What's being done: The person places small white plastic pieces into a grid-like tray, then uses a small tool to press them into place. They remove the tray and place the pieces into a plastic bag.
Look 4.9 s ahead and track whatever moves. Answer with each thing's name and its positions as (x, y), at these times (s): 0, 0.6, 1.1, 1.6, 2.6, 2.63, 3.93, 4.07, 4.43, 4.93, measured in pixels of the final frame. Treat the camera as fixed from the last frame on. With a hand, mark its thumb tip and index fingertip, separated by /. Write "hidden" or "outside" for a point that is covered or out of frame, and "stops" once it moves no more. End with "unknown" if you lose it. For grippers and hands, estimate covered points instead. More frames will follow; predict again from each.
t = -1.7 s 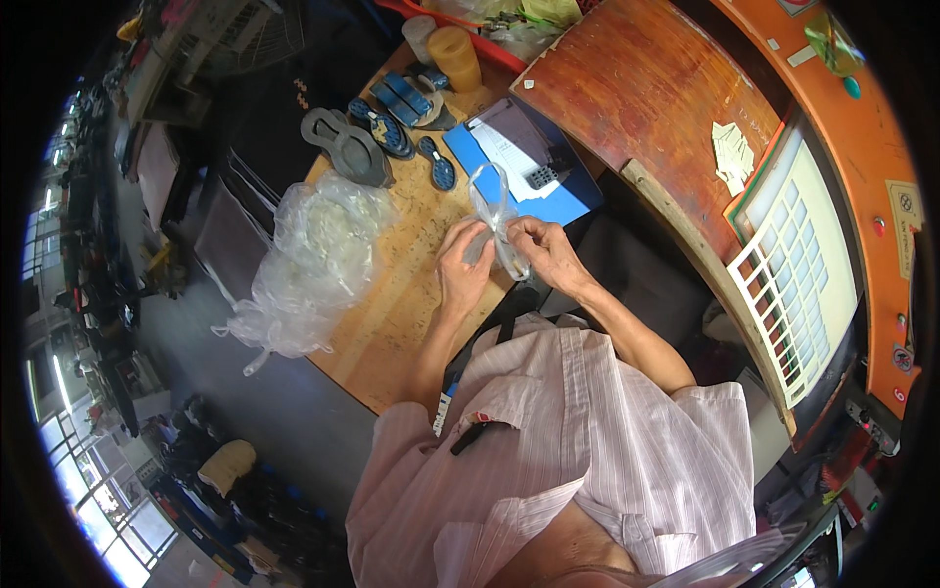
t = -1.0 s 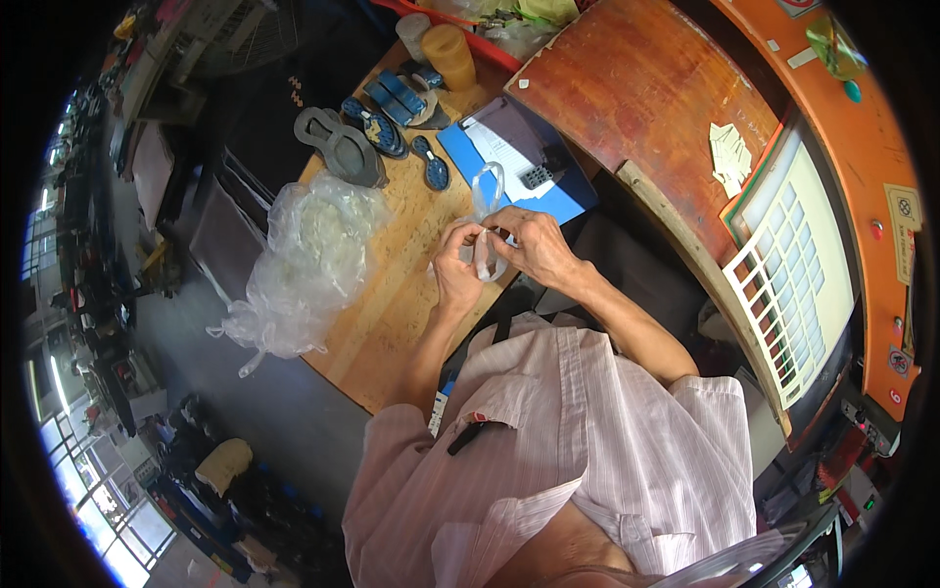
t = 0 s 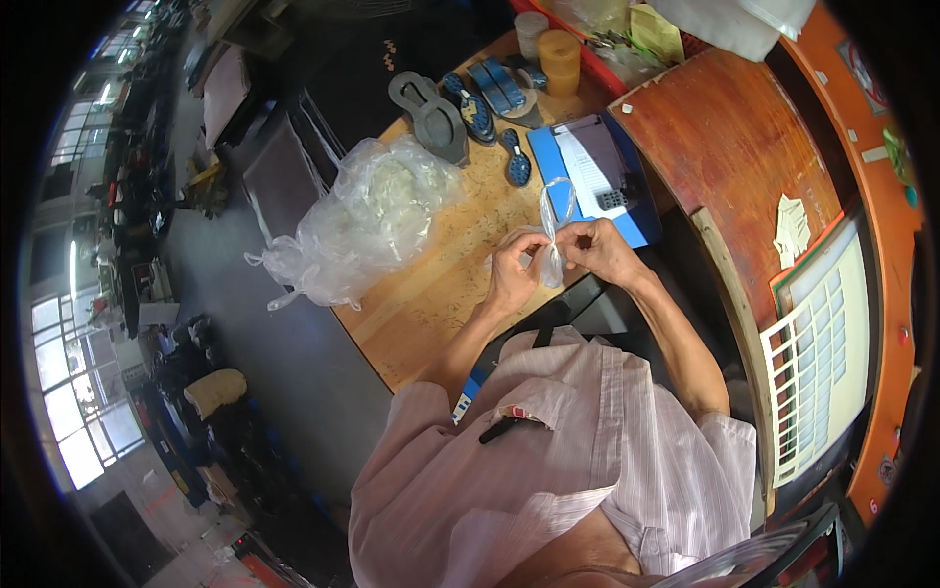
small clear plastic bag: (549, 247) (548, 245) (547, 251) (560, 250) (550, 246) (550, 246) (553, 227) (550, 228) (526, 237) (536, 238)
left hand: (545, 250)/(545, 243) (540, 248)/(539, 240) (565, 317)/(560, 306) (539, 262)/(538, 244) (551, 248)/(550, 238) (549, 247)/(549, 238) (450, 274)/(455, 260) (425, 259)/(428, 242) (402, 238)/(417, 212) (442, 247)/(434, 216)
right hand: (561, 252)/(554, 248) (558, 246)/(562, 241) (585, 194)/(581, 196) (591, 236)/(589, 234) (569, 245)/(566, 236) (569, 246)/(566, 237) (624, 194)/(615, 207) (622, 199)/(614, 214) (595, 235)/(592, 235) (631, 211)/(623, 213)

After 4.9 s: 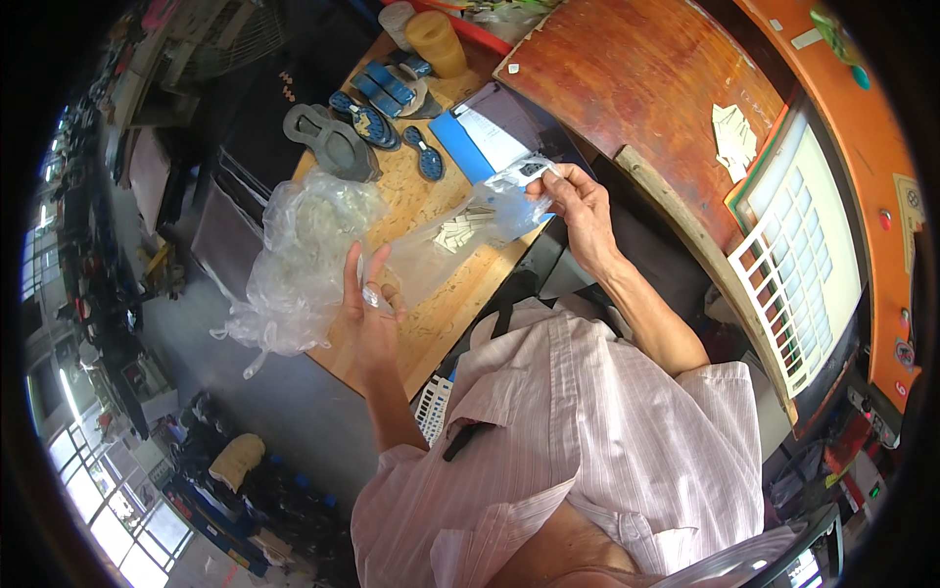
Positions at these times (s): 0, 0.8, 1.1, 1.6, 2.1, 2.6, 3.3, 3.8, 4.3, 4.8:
small clear plastic bag: (455, 235) (463, 215) (460, 221) (458, 219) (456, 216) (434, 241) (444, 244) (448, 238) (451, 233) (467, 227)
bunch of small white plastic pieces: (733, 140) (722, 126) (722, 133) (732, 126) (720, 119) (437, 225) (451, 230) (450, 239) (451, 235) (471, 233)
left hand: (366, 277)/(354, 245) (391, 277)/(373, 237) (392, 279)/(373, 240) (391, 278)/(374, 241) (400, 275)/(378, 239) (405, 279)/(365, 255) (445, 297)/(388, 257) (451, 299)/(398, 258) (418, 294)/(378, 261) (422, 278)/(388, 237)
right hand: (547, 175)/(539, 179) (698, 113)/(727, 105) (706, 119)/(717, 115) (720, 118)/(721, 111) (705, 107)/(700, 88) (425, 242)/(421, 232) (436, 224)/(443, 220) (435, 237)/(449, 227) (533, 189)/(530, 177) (713, 180)/(706, 118)

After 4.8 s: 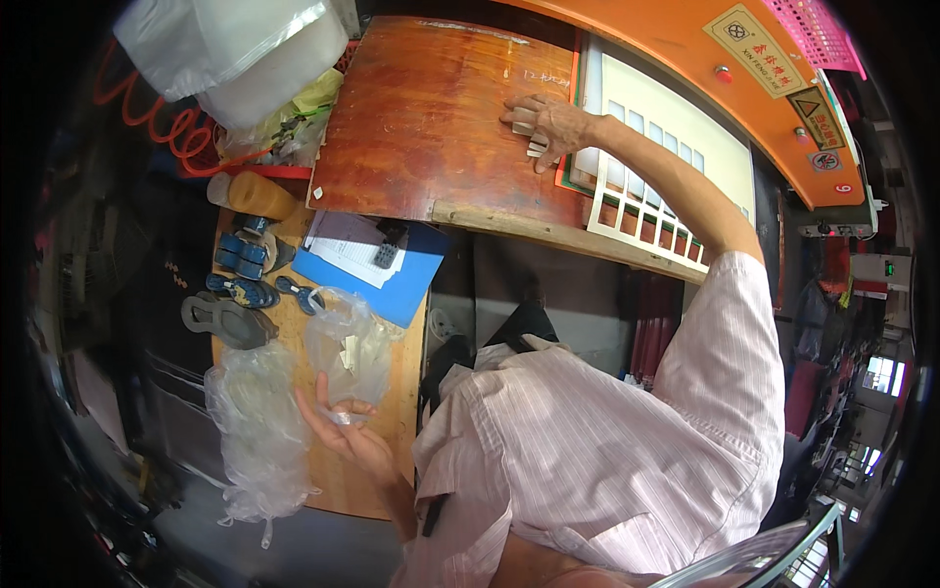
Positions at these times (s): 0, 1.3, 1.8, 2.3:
smaller bunch of white plastic pieces: (529, 131) (519, 139) (525, 127) (454, 151)
right hand: (543, 167)/(506, 119) (530, 151)/(526, 128) (527, 129)/(518, 128) (460, 154)/(451, 152)

